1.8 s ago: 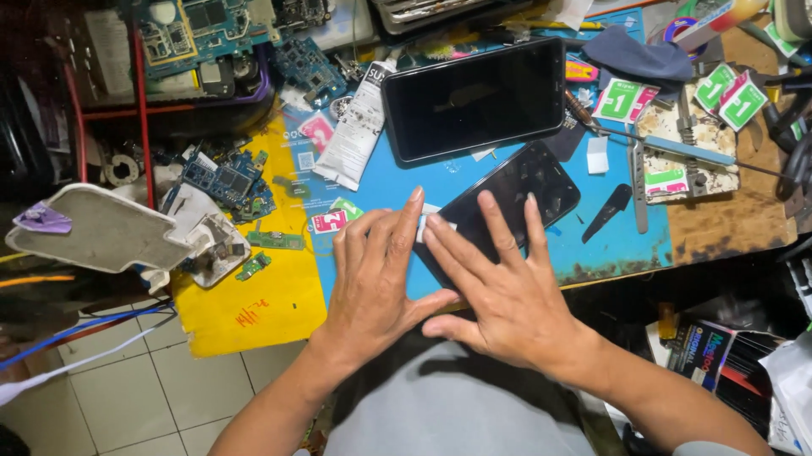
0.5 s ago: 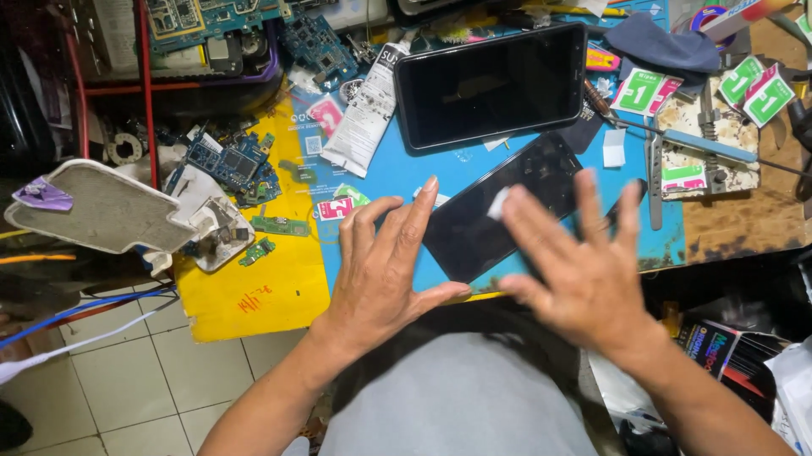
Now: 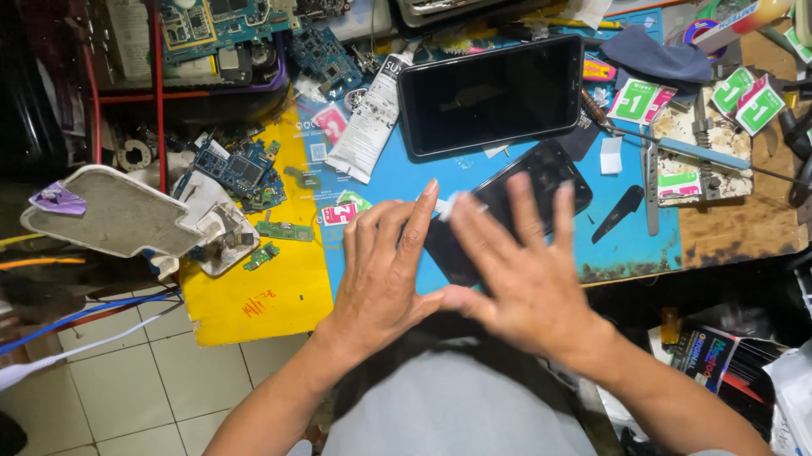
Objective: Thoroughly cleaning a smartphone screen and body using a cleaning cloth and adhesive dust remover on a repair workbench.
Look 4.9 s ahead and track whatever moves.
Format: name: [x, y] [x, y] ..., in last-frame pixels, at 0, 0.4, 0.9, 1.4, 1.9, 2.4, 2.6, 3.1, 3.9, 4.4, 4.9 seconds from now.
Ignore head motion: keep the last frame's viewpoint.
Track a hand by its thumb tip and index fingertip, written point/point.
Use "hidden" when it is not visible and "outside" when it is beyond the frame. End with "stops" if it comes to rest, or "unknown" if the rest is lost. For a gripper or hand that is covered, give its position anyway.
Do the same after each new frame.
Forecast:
black smartphone without case: [507, 213] [507, 213] [507, 213] [507, 213] [507, 213] [507, 213] [507, 213] [507, 213] [503, 178] [481, 180] [477, 186]
small white cleaning wipe: [449, 208] [471, 192] [552, 185] [551, 186] [569, 187] [544, 175] [461, 241] [466, 270] hidden hidden hidden
left hand: [476, 305]/[429, 192] [474, 296]/[428, 193] [475, 292]/[431, 192] [477, 293]/[434, 194] [475, 292]/[434, 192] [477, 291]/[434, 193] [476, 290]/[433, 191] [476, 291]/[430, 193] [443, 227]/[397, 116] [422, 181]/[424, 134] [417, 172]/[422, 141]
right hand: [442, 306]/[454, 210] [468, 287]/[474, 203] [533, 267]/[557, 185] [518, 275]/[549, 188] [537, 276]/[574, 190] [525, 263]/[552, 173] [457, 344]/[460, 248] [491, 351]/[471, 273] [466, 225]/[491, 120] [436, 219]/[479, 126] [427, 227]/[473, 135]

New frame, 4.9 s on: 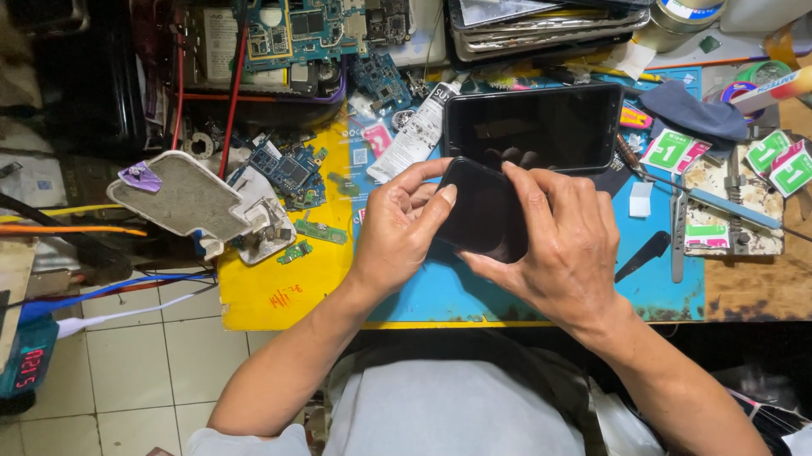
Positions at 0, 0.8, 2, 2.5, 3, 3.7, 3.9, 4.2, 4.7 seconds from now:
black smartphone without case: [507, 213] [503, 218] [524, 239] [524, 234] [547, 254] [537, 212] [528, 211] [524, 190] [504, 171]
small white cleaning wipe: hidden hidden [486, 214] [605, 227] [587, 187] [552, 160] [591, 150] [641, 148] [460, 235]
left hand: [453, 193]/[461, 165] [457, 196]/[468, 180] [506, 247]/[502, 208] [503, 244]/[511, 216] [555, 175]/[608, 254] [523, 176]/[580, 208] [540, 185]/[576, 191] [514, 148]/[576, 177] [472, 116]/[509, 99]
right hand: [455, 246]/[510, 166] [455, 255]/[505, 170] [482, 212]/[494, 200] [607, 224]/[610, 217] [585, 187]/[604, 173] [555, 155]/[567, 118] [599, 144]/[594, 119] [645, 136]/[664, 134] [451, 247]/[525, 103]

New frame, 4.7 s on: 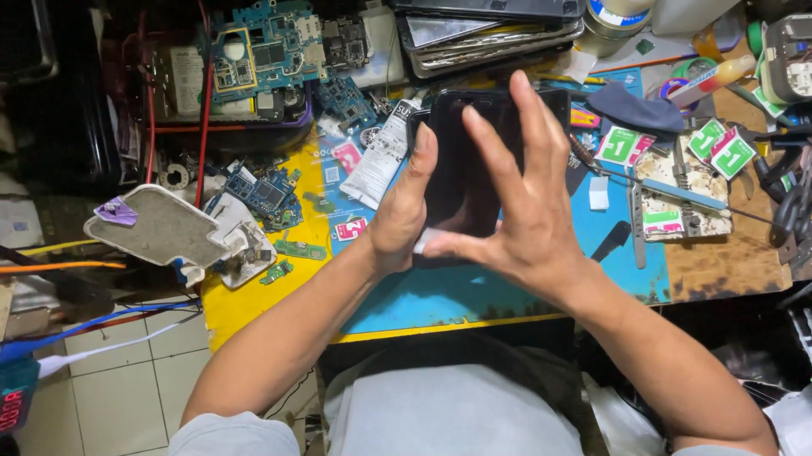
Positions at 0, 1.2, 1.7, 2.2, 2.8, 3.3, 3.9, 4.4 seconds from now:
black smartphone without case: [466, 177] [435, 154] [464, 183] [461, 195] [425, 146] [447, 166] [461, 174] [463, 179]
small white cleaning wipe: [426, 241] [491, 225] [511, 150] [434, 134] [445, 243] [497, 125] [459, 206] [452, 241]
left hand: [425, 130]/[464, 111] [416, 142]/[494, 142] [461, 165]/[492, 134] [406, 158]/[418, 123] [356, 130]/[487, 136] [387, 135]/[496, 128] [406, 138]/[412, 119] [416, 139]/[423, 107]
right hand: [420, 253]/[472, 114] [491, 221]/[476, 233] [512, 141]/[540, 103] [429, 135]/[475, 97] [439, 247]/[514, 148] [487, 116]/[536, 47] [450, 216]/[533, 57] [443, 249]/[490, 103]

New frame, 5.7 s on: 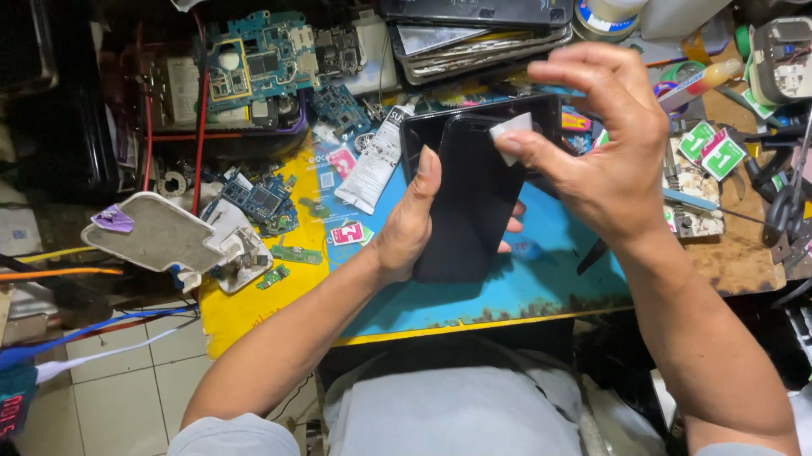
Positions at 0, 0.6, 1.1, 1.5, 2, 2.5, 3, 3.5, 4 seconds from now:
black smartphone without case: [471, 199] [472, 194] [472, 196] [455, 181] [437, 159] [425, 168] [430, 181] [428, 177] [419, 180]
small white cleaning wipe: [511, 136] [496, 166] [482, 197] [462, 252] [565, 62] hidden hidden hidden hidden
left hand: [426, 157]/[511, 174] [425, 151]/[514, 171] [425, 153]/[517, 179] [400, 135]/[502, 168] [373, 130]/[473, 114] [334, 124]/[418, 68] [374, 149]/[428, 74] [304, 135]/[456, 80] [299, 134]/[449, 86]
right hand: [498, 131]/[535, 71] [482, 167]/[583, 32] [469, 206]/[580, 49] [455, 266]/[516, 118] [505, 180]/[559, 104] [434, 258]/[482, 163] [437, 265]/[482, 169] [430, 253]/[499, 179] [415, 265]/[484, 183]

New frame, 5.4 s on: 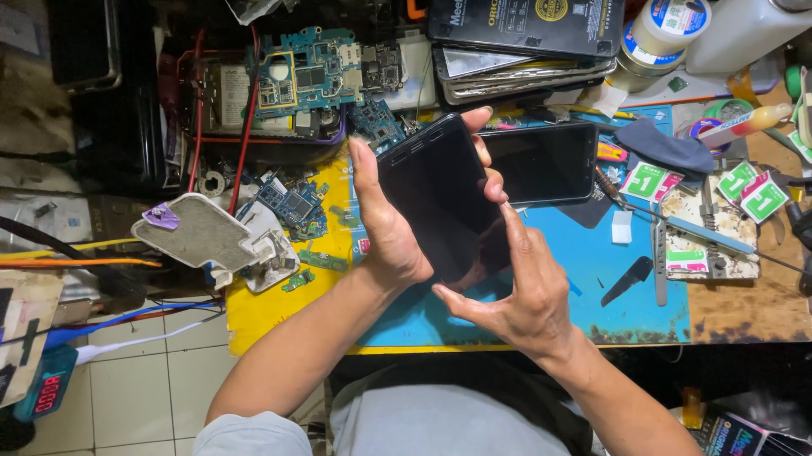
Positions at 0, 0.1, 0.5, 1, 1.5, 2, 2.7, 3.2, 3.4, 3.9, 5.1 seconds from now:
black smartphone without case: [443, 203] [443, 202] [442, 203] [446, 202] [485, 195] [479, 202] stops
left hand: [355, 138]/[481, 114] [355, 137]/[481, 116] [354, 138]/[481, 118] [355, 138]/[483, 114] [454, 202]/[514, 146] [456, 218]/[513, 152] stops
right hand: [435, 280]/[509, 208] [435, 280]/[509, 208] [433, 279]/[507, 207] [437, 282]/[509, 207] [468, 295]/[513, 206] [466, 303]/[516, 213] stops

